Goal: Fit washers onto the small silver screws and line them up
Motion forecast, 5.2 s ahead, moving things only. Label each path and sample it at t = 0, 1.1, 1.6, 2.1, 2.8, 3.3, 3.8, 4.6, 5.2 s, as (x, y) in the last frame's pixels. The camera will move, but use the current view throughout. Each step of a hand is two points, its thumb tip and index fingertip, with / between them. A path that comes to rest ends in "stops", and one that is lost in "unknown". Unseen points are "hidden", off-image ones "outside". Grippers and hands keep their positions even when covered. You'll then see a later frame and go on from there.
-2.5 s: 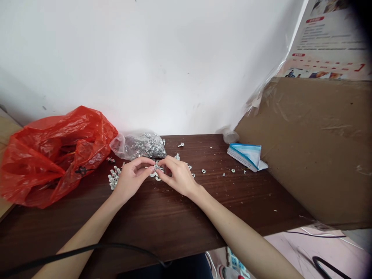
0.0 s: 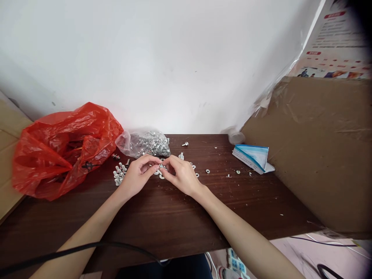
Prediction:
small silver screw with washers: (162, 164) (163, 165) (163, 165) (163, 164) (162, 167) (162, 169) (160, 169) (154, 160) (157, 163)
left hand: (162, 165)/(162, 164) (163, 165)/(162, 163) (163, 166)/(162, 162) (162, 165)/(161, 161) (163, 165)/(160, 168) (160, 165)/(159, 180) (160, 163)/(159, 177) (156, 155)/(154, 170) (157, 157)/(159, 163)
right hand: (161, 169)/(163, 168) (163, 167)/(167, 175) (162, 170)/(161, 167) (163, 168)/(160, 164) (163, 166)/(167, 175) (163, 166)/(168, 177) (162, 162)/(165, 173) (186, 159)/(181, 174) (179, 158)/(177, 172)

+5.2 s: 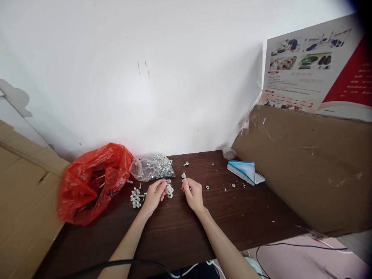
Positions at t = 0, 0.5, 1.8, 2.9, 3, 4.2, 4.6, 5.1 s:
small silver screw with washers: (167, 184) (168, 195) (187, 176) stops
small silver screw: (146, 195) (146, 195) (146, 195) (146, 195) (146, 195) (150, 192) (155, 192) (158, 197)
left hand: (167, 181)/(168, 184) (169, 198)/(168, 192) (164, 206)/(167, 204) (155, 210)/(159, 204) (155, 211)/(159, 205) (159, 210)/(163, 204) (159, 206)/(162, 201) (159, 207)/(162, 200)
right hand: (185, 180)/(184, 191) (190, 194)/(187, 194) (191, 175)/(188, 175) (182, 199)/(177, 195) (177, 198)/(171, 193) (168, 193)/(165, 193) (168, 194)/(166, 191) (165, 187)/(162, 189)

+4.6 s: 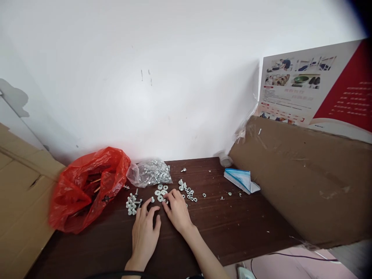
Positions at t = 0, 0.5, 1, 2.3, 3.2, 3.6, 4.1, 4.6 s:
small silver screw: (152, 199) (155, 204) hidden (156, 206) (167, 209) (167, 209) hidden hidden
flat silver washer: (164, 201) (162, 196) hidden (157, 205) (168, 203) (168, 203) hidden hidden
small silver ring washer: hidden hidden hidden hidden (193, 200) (173, 204) hidden hidden
left hand: (156, 214)/(159, 209) (156, 215)/(159, 207) (155, 216)/(156, 205) (154, 214)/(158, 212) (159, 218)/(165, 217) (164, 213)/(165, 204) stops
right hand: (165, 201)/(164, 198) (164, 194)/(159, 197) (154, 201)/(148, 200) (158, 206)/(154, 203) (197, 201)/(191, 201) (176, 206)/(173, 205) (168, 208)/(164, 210) (168, 207)/(167, 209)

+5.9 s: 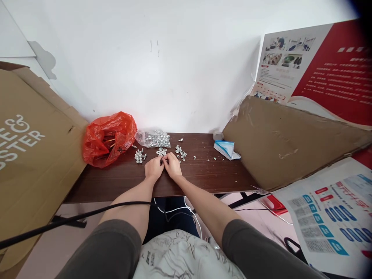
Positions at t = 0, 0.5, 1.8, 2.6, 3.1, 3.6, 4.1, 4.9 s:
right hand: (165, 159)/(163, 161) (164, 158)/(162, 158) (162, 156)/(163, 155) (162, 155)/(163, 153) (162, 154)/(162, 155) (163, 154)/(160, 153) (163, 151)/(166, 159) (167, 149)/(166, 158)

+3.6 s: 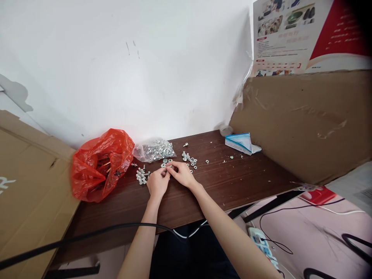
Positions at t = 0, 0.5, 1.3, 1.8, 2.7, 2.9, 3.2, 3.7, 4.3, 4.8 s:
right hand: (168, 167)/(165, 167) (169, 164)/(173, 173) (173, 160)/(173, 172) (168, 166)/(168, 166) (173, 160)/(176, 172) stops

